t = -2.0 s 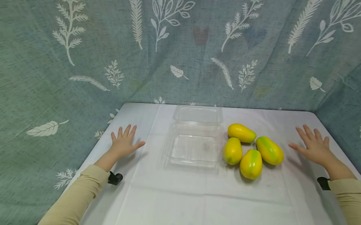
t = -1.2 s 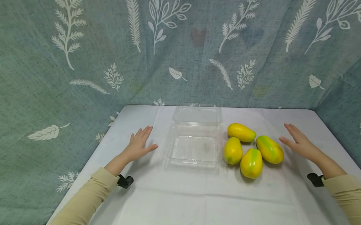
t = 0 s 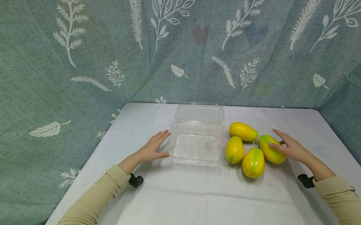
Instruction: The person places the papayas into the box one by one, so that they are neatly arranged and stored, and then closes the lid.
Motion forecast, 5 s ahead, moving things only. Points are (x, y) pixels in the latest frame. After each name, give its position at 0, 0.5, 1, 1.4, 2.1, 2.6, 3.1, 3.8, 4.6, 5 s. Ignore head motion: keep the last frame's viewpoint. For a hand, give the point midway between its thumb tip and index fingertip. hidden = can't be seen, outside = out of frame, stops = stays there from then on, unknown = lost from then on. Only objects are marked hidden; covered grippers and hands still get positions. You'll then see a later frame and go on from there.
yellow-green papaya: (272, 150) (272, 149) (274, 149) (277, 141) (272, 120) (261, 112) (246, 107) (221, 109) (199, 115) (191, 118)
right hand: (263, 136) (263, 140) (266, 141) (268, 133) (262, 115) (251, 107) (236, 103) (213, 106) (192, 113) (183, 116)

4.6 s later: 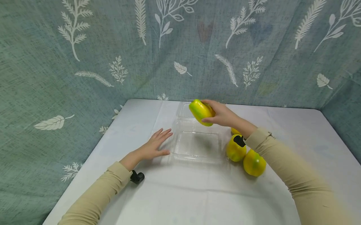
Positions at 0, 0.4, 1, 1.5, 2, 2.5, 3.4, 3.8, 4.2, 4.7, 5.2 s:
yellow-green papaya: (202, 112) (194, 115) (186, 122) (184, 127) (185, 129) stops
right hand: (194, 111) (186, 113) (178, 120) (176, 125) (177, 128) (178, 127) (201, 114) (230, 120) (244, 134) (249, 147) (251, 155)

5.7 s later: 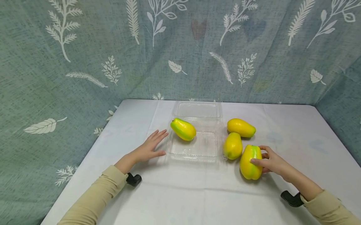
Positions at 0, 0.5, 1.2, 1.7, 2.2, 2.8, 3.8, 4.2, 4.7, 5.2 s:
yellow-green papaya: (251, 162) (255, 159) (255, 145) (247, 133) (231, 128) (207, 132) (183, 143) (180, 144) stops
right hand: (247, 153) (251, 149) (251, 135) (241, 124) (223, 120) (198, 126) (175, 140) (170, 142) stops

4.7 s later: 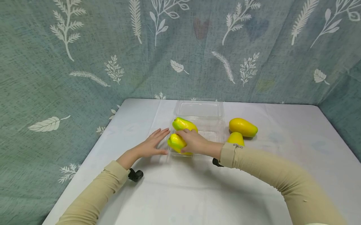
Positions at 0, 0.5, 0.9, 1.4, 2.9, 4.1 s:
yellow-green papaya: (236, 139) (236, 139) (236, 139) (236, 139) (237, 147) (240, 146)
right hand: (171, 142) (172, 142) (179, 128) (203, 114) (232, 138) (236, 138)

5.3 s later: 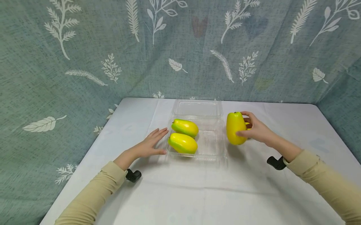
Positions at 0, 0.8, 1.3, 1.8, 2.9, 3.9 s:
yellow-green papaya: (236, 129) (223, 122) (214, 121) (209, 121) (207, 127) (208, 129)
right hand: (231, 122) (216, 116) (206, 116) (200, 118) (198, 125) (208, 116)

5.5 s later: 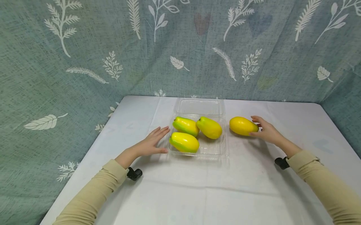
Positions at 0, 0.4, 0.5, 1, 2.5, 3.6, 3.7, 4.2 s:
right hand: (243, 125) (242, 127) (242, 127) (242, 127) (240, 120) (231, 120) (231, 119) (230, 114)

